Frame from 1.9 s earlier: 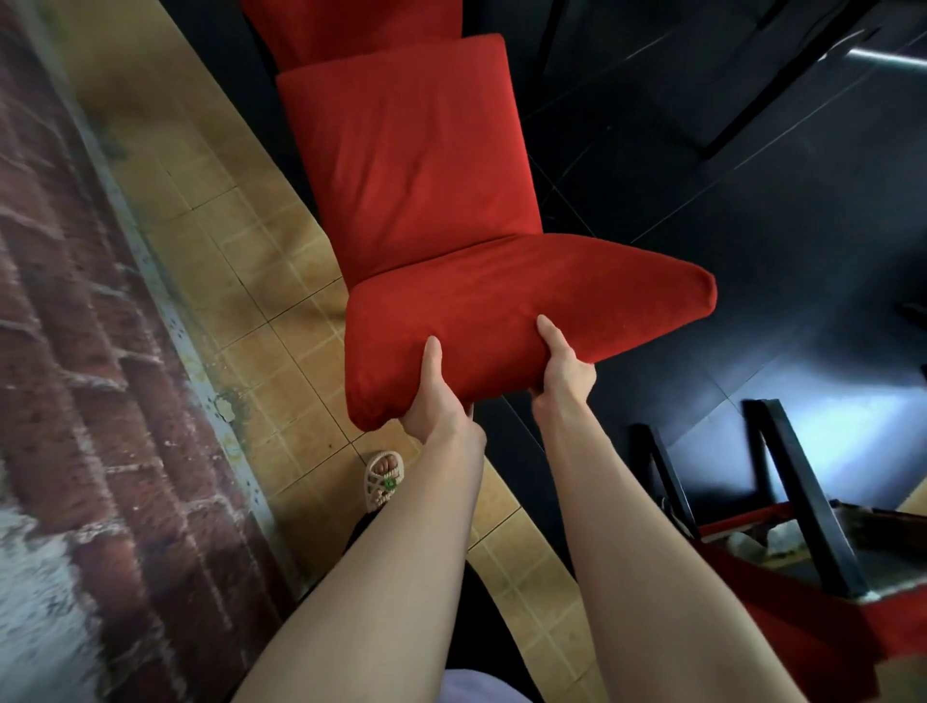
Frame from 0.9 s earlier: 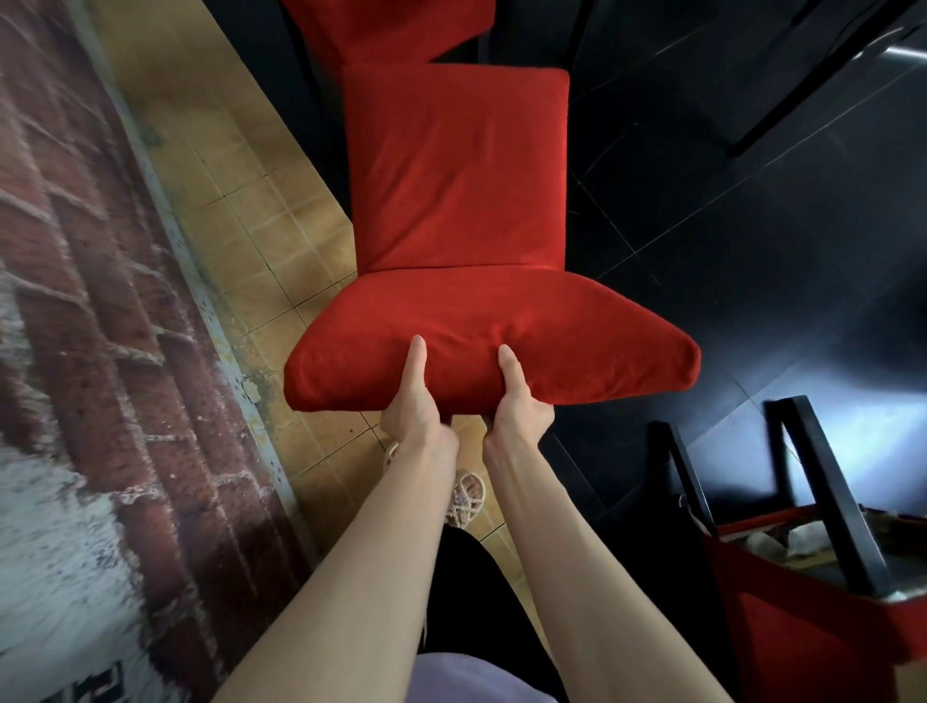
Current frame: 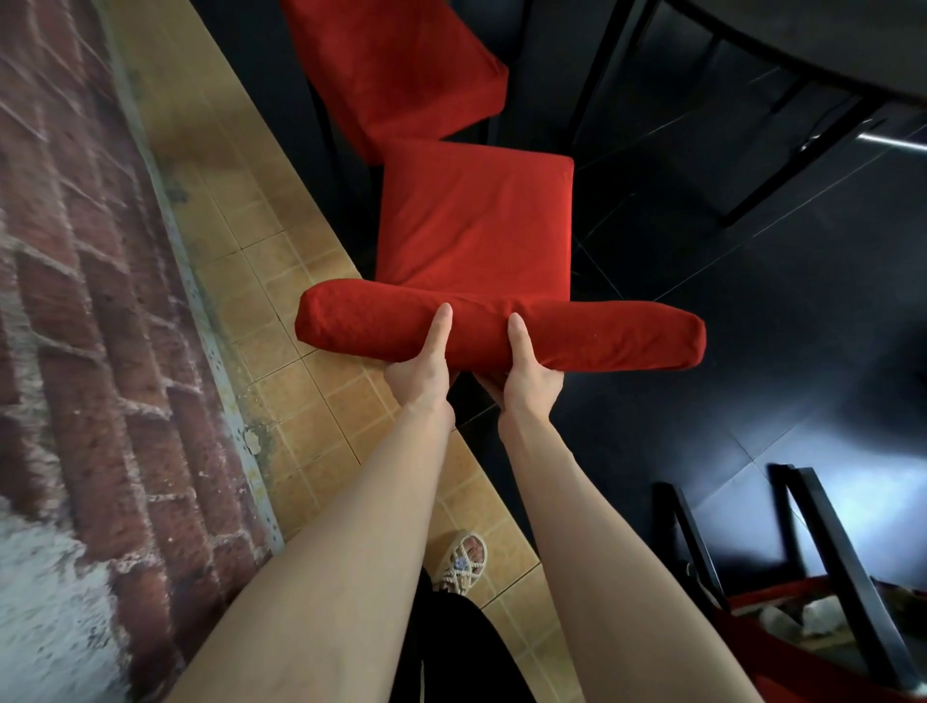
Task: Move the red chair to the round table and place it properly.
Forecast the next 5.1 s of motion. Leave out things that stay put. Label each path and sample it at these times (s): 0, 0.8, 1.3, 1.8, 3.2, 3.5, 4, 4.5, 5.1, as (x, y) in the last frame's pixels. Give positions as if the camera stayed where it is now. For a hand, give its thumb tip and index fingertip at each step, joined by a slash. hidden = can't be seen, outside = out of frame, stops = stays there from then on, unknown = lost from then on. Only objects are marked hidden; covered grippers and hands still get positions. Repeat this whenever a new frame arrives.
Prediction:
red covered chair: (478, 283) (468, 213) (459, 211) (470, 223) outside hidden hidden hidden hidden
left hand: (447, 303)/(415, 335) (453, 226)/(417, 266) (455, 228)/(417, 265) (490, 266)/(484, 302) outside outside outside outside outside
right hand: (507, 316)/(535, 336) (507, 240)/(537, 280) (508, 239)/(537, 279) (560, 279)/(560, 310) outside outside outside outside outside

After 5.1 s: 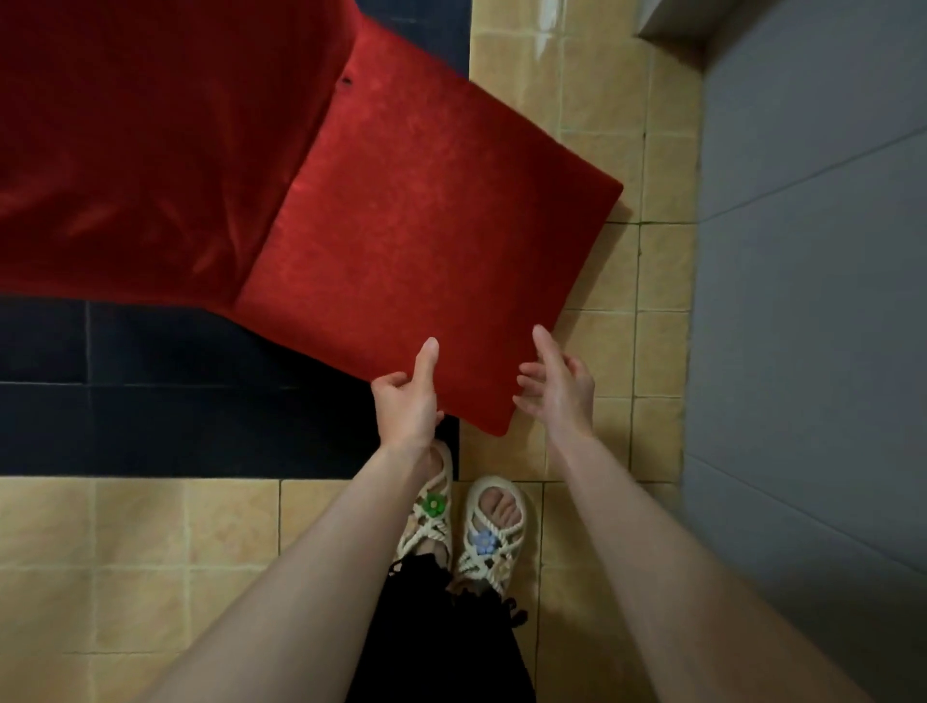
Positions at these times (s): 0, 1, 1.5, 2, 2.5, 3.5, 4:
red covered chair: (297, 174) (334, 241) (320, 212) (308, 190) (304, 163) (212, 94) outside
left hand: (431, 337)/(412, 366) (446, 351)/(439, 362) (451, 339)/(445, 353) (443, 329)/(438, 351) (440, 306)/(449, 326) (374, 287)/(403, 321) (200, 214)/(323, 282)
right hand: (533, 328)/(536, 346) (488, 352)/(505, 368) (495, 344)/(505, 359) (496, 337)/(512, 354) (512, 303)/(538, 322) (482, 238)/(525, 257) (331, 34)/(430, 114)

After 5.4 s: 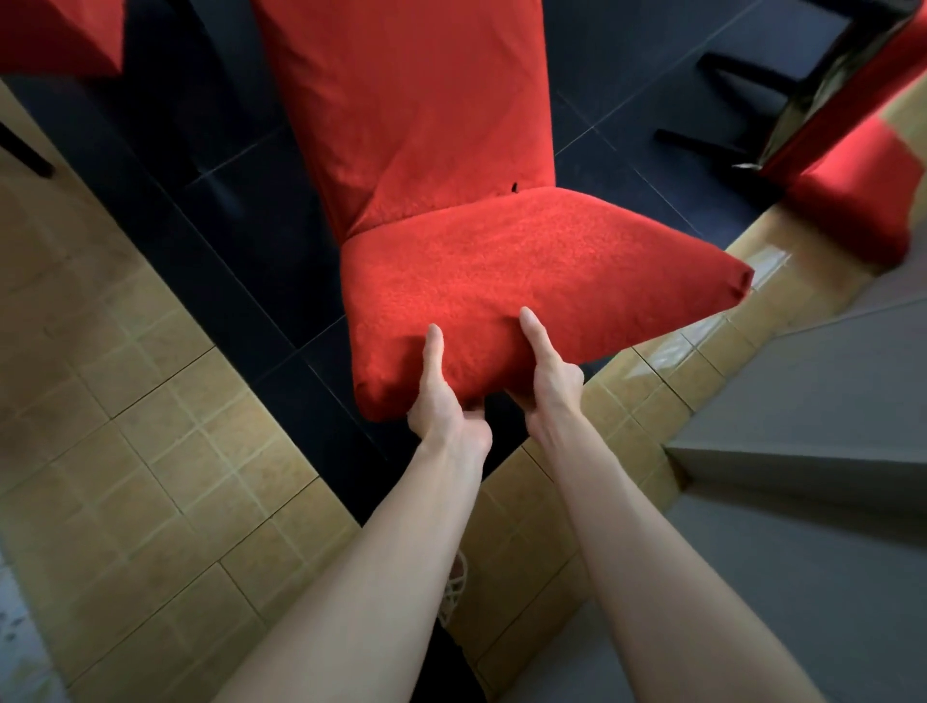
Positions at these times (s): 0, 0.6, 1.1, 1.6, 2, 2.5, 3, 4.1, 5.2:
red covered chair: (456, 217) (441, 127) (434, 0) outside outside outside outside outside hidden
left hand: (444, 316)/(452, 355) (447, 200)/(438, 245) (410, 74)/(396, 147) outside/(348, 31) outside outside outside outside outside
right hand: (516, 307)/(519, 340) (531, 182)/(540, 224) (538, 65)/(547, 121) outside/(516, 18) outside outside outside outside outside

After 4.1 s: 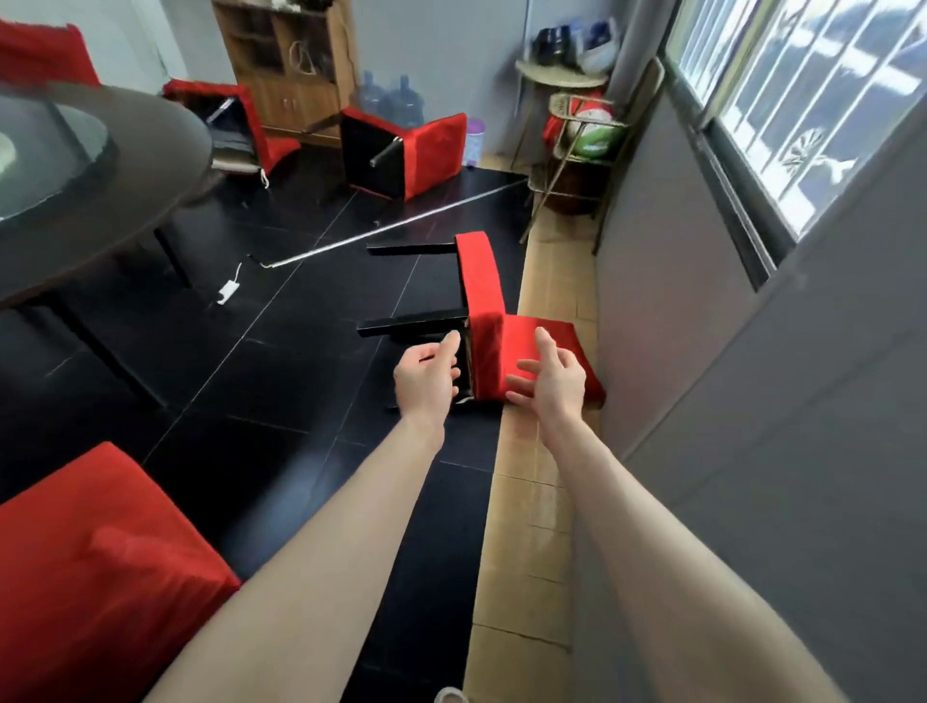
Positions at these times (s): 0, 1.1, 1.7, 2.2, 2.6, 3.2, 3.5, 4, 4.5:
red covered chair: (495, 333) (495, 333) (495, 333) (495, 333) (495, 333) (495, 333) (495, 333) (515, 347) (516, 354)
left hand: (454, 330)/(450, 345) (624, 141)/(615, 156) (618, 165)/(612, 174) (589, 215)/(586, 221) (573, 265)/(569, 273) (556, 336)/(551, 348) (559, 356)/(549, 377) (558, 367)/(553, 387) (556, 370)/(553, 383)
right hand: (537, 329)/(531, 349) (678, 156)/(668, 174) (658, 178)/(654, 189) (624, 220)/(621, 229) (601, 267)/(599, 274) (583, 334)/(585, 343) (585, 351)/(592, 361) (581, 361)/(597, 373) (580, 370)/(592, 381)

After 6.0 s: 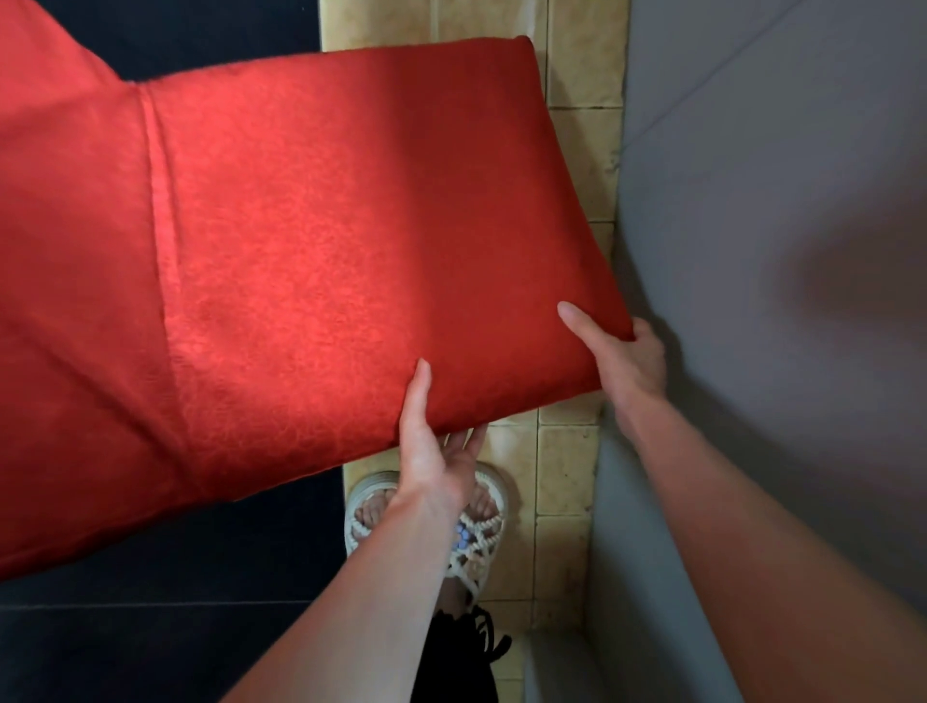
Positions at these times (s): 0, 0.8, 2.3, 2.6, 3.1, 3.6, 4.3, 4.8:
red covered chair: (253, 283) (256, 286) (38, 223) outside outside outside outside outside
left hand: (438, 357)/(438, 376) (422, 374)/(423, 390) (24, 343)/(260, 374) outside/(180, 408) unknown
right hand: (558, 304)/(594, 309) (547, 301)/(577, 326) outside/(624, 71) unknown

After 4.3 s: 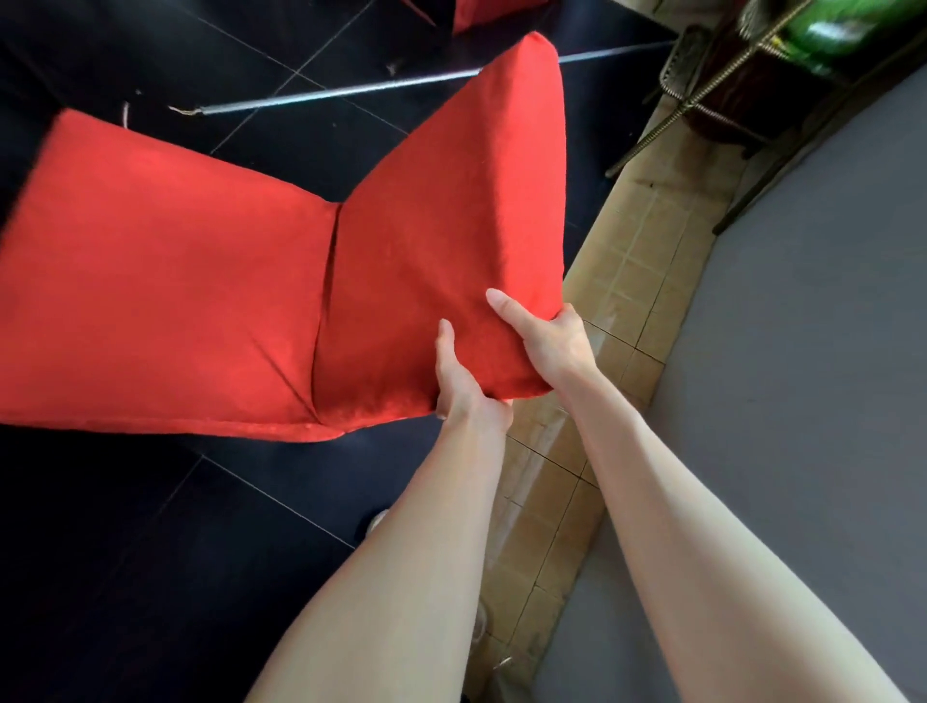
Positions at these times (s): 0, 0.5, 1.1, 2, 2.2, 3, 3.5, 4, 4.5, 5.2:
red covered chair: (340, 297) (312, 296) (248, 274) (228, 275) (218, 285) (205, 303) (180, 289) (180, 289) (180, 289) hidden
left hand: (461, 309)/(479, 333) (335, 283)/(370, 339) (49, 249)/(124, 352) (7, 260)/(99, 373) (10, 248)/(124, 378) (68, 182)/(157, 304) (166, 40)/(257, 139) outside outside outside
right hand: (485, 288)/(526, 303) (372, 218)/(409, 245) (37, 172)/(167, 214) (58, 178)/(146, 220) (76, 148)/(177, 197) (134, 97)/(224, 145) outside/(310, 46) outside outside outside

